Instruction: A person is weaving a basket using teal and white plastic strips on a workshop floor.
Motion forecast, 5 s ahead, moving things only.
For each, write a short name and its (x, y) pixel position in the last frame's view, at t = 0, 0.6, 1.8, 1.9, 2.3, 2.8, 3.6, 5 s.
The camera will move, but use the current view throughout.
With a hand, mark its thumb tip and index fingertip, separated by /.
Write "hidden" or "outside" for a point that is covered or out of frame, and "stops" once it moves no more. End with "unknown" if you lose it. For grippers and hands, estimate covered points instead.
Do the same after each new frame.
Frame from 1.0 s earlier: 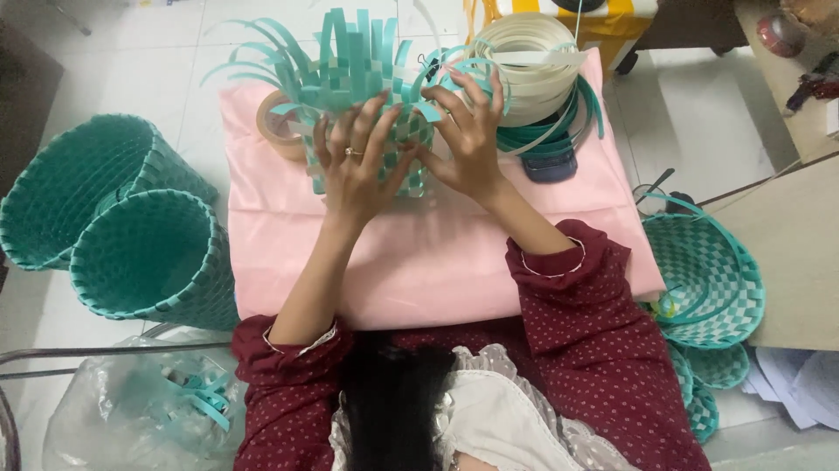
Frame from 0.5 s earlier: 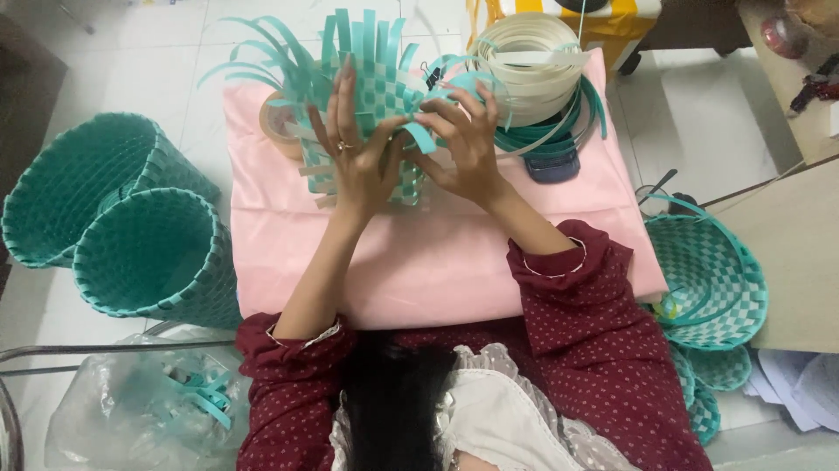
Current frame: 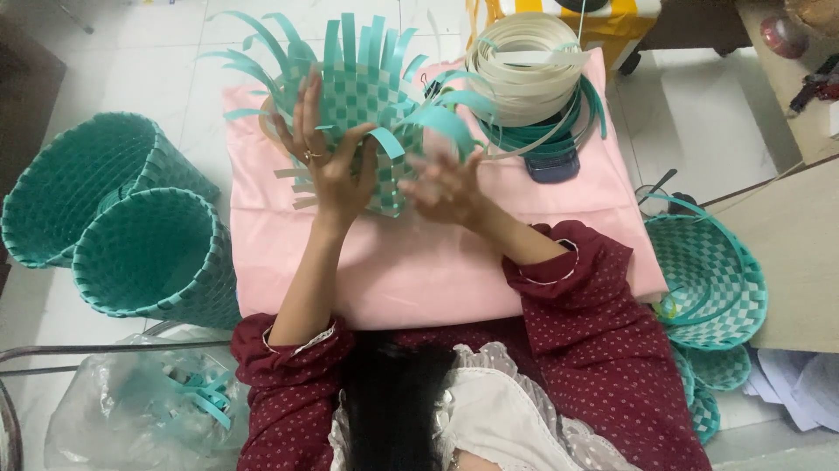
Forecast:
unfinished teal and white checkered basket: (354, 133) (350, 137) (290, 188) (281, 208) (284, 232) (301, 195) (321, 192) (336, 156)
left hand: (370, 130)/(378, 131) (344, 124)/(354, 129) (279, 131)/(282, 130) (272, 151)/(275, 149) (232, 198)/(235, 194) (242, 244)/(243, 238) (229, 200)/(230, 191) (243, 164)/(214, 151)
right hand: (409, 186)/(410, 189) (505, 192)/(513, 146) (432, 177)/(433, 133) (444, 187)/(439, 132) (443, 190)/(438, 137) (442, 147)/(462, 104) (394, 240)/(428, 131) (385, 191)/(418, 121)

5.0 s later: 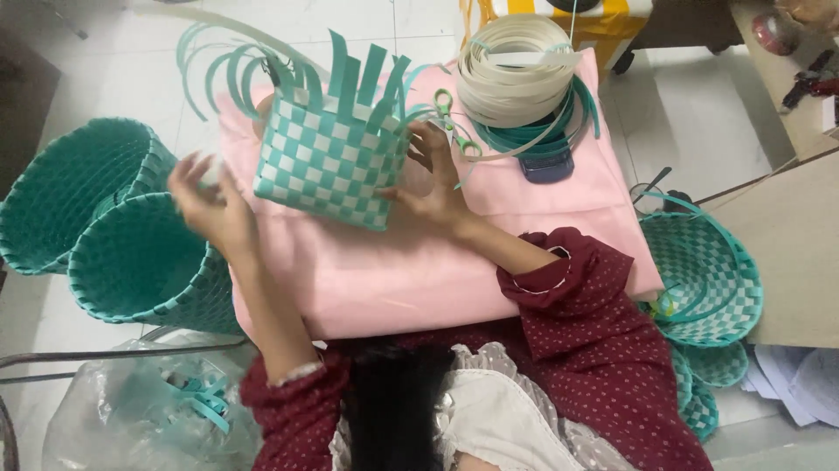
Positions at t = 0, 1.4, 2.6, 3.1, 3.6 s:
left hand: (238, 165)/(208, 153) (349, 115)/(335, 120) (365, 117)/(344, 123) (361, 118)/(346, 127) (351, 117)/(346, 125)
right hand: (379, 191)/(412, 121) (393, 114)/(383, 88) (372, 80)/(374, 83) (366, 82)/(364, 68) (365, 128)/(361, 108)

